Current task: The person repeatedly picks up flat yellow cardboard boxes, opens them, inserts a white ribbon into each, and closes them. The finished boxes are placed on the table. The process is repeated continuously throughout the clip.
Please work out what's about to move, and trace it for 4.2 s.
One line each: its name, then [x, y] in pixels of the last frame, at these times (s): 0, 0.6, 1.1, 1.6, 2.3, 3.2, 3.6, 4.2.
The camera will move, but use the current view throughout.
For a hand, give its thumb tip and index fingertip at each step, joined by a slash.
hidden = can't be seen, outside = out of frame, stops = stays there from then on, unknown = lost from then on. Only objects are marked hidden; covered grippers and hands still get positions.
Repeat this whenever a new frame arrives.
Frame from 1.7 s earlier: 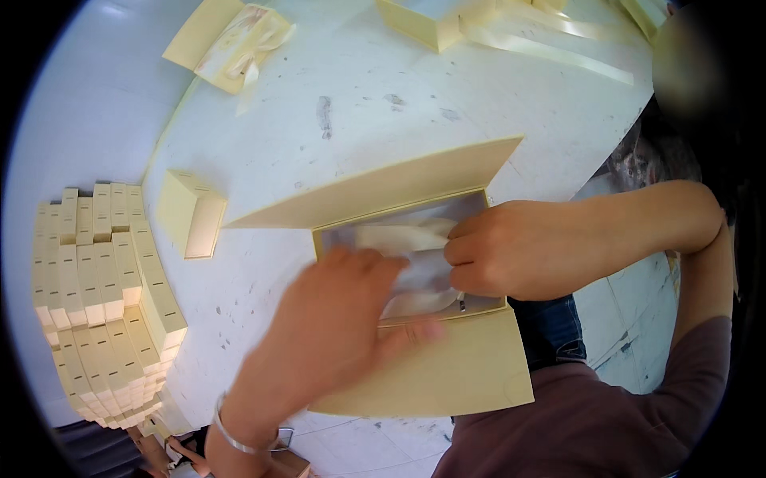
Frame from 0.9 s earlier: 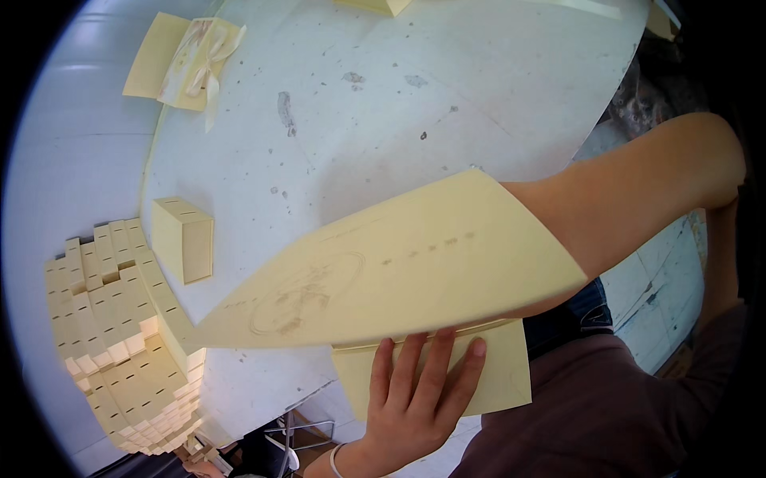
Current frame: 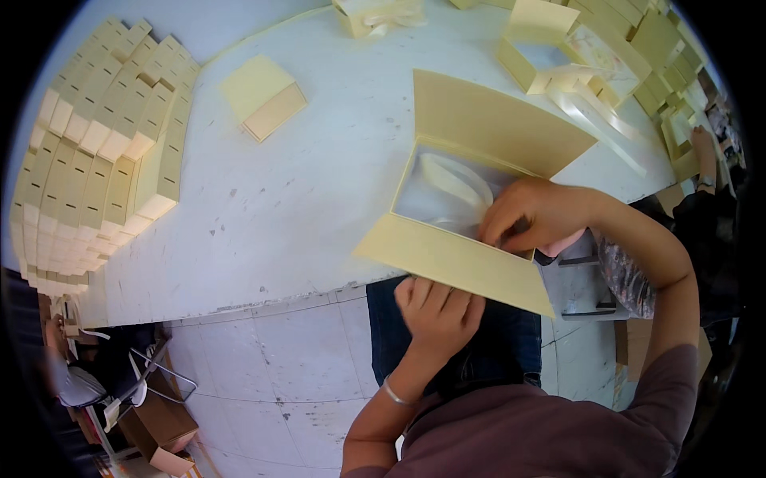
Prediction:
yellow cardboard gift box: [464, 201] [485, 191] [585, 156] [635, 130] [635, 130] [635, 130] [635, 130] hidden
white satin ribbon: [457, 185] [444, 251] [570, 228] [652, 199] [652, 199] [652, 199] [652, 199] hidden
yellow cardboard gift box: [263, 97] [263, 97] [263, 97] [261, 95] [425, 205] [421, 195] [467, 214] [430, 198]
left hand: [472, 292]/[469, 283] [421, 314]/[383, 292] [543, 263]/[542, 239] [276, 108]/[256, 92] [337, 200]/[361, 210] [397, 102]/[406, 107] [359, 137]/[378, 84] [340, 120]/[345, 124]
right hand: [504, 245]/[494, 247] [548, 243]/[525, 215] [594, 227]/[593, 209] [655, 225]/[665, 203] [488, 245]/[470, 182] [501, 253]/[477, 233] [493, 272]/[487, 243] [450, 305]/[435, 281]

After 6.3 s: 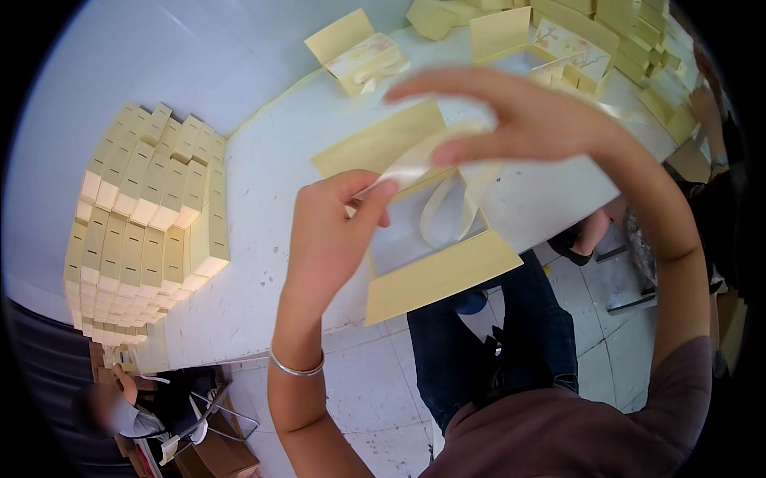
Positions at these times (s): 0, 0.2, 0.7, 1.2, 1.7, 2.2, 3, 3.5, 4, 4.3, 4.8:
yellow cardboard gift box: [421, 221] [421, 221] [421, 221] [433, 259] [429, 253] [419, 234] [431, 219] stops
white satin ribbon: [425, 161] [400, 203] [385, 226] [499, 166] [509, 167] [489, 175] [435, 232] [470, 172] [470, 171] [421, 189] [416, 208]
left hand: [388, 184]/[386, 195] [382, 240]/[371, 214] [378, 244]/[357, 224] [431, 361]/[427, 312] [432, 354]/[429, 305] [394, 331]/[369, 300] [356, 341]/[350, 343] [343, 378]/[337, 378] [519, 245]/[521, 232] [409, 181]/[435, 198] [455, 300]/[457, 263]
right hand: [445, 141]/[412, 102] [409, 210]/[404, 207] [406, 219]/[395, 216] [438, 266]/[436, 265] [436, 264]/[435, 261] [428, 272]/[431, 272] [459, 210]/[448, 210] [515, 113]/[484, 106] [407, 105]/[388, 104] [446, 134]/[412, 101] [455, 234]/[451, 236]

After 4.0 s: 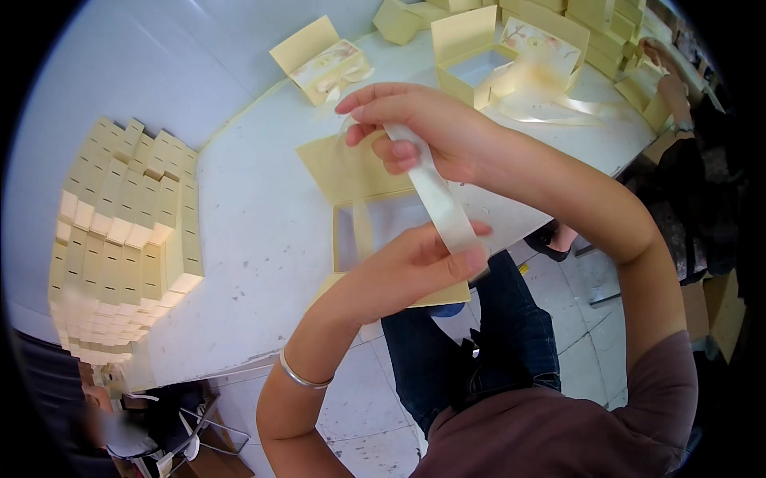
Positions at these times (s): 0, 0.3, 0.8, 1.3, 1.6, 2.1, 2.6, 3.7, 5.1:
yellow cardboard gift box: [385, 227] [385, 227] [394, 232] [403, 279] [401, 272] [407, 239] [401, 231] [399, 231] [574, 132]
white satin ribbon: [425, 179] [376, 203] [367, 227] [365, 269] [364, 288] [388, 232] [397, 217] [420, 294] [572, 212]
left hand: [477, 253]/[482, 239] [361, 194]/[388, 210] [418, 309]/[419, 272] [414, 342]/[425, 316] [416, 341]/[425, 315] [396, 314]/[410, 298] [441, 289]/[427, 273] [406, 374]/[398, 374] [572, 257]/[562, 271]
right hand: [358, 117]/[341, 116] [397, 144]/[359, 113] [410, 245]/[407, 247] [441, 257]/[435, 253] [447, 263]/[440, 258] [450, 262]/[455, 255] [449, 259]/[451, 259] [454, 204]/[431, 187] [604, 168]/[602, 155]

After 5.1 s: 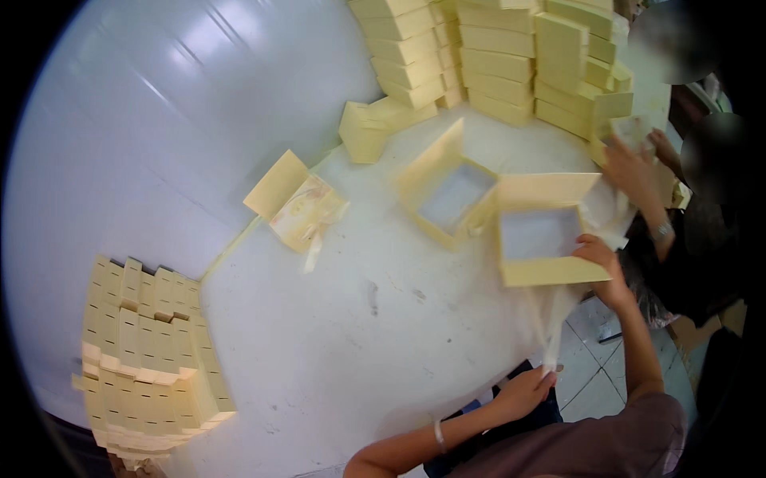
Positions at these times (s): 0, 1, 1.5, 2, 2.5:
yellow cardboard gift box: [545, 233] [564, 173] stops
white satin ribbon: [551, 323] [564, 282] stops
yellow gift box with floral lid: [560, 50] [560, 50] outside [452, 23] [446, 23]
left hand: [552, 372]/[545, 382] [469, 89]/[476, 116] [467, 81]/[473, 113] [421, 50]/[429, 80] outside
right hand: [580, 271]/[577, 258] [573, 60]/[586, 43] outside [547, 47]/[543, 56] [539, 59]/[525, 71]

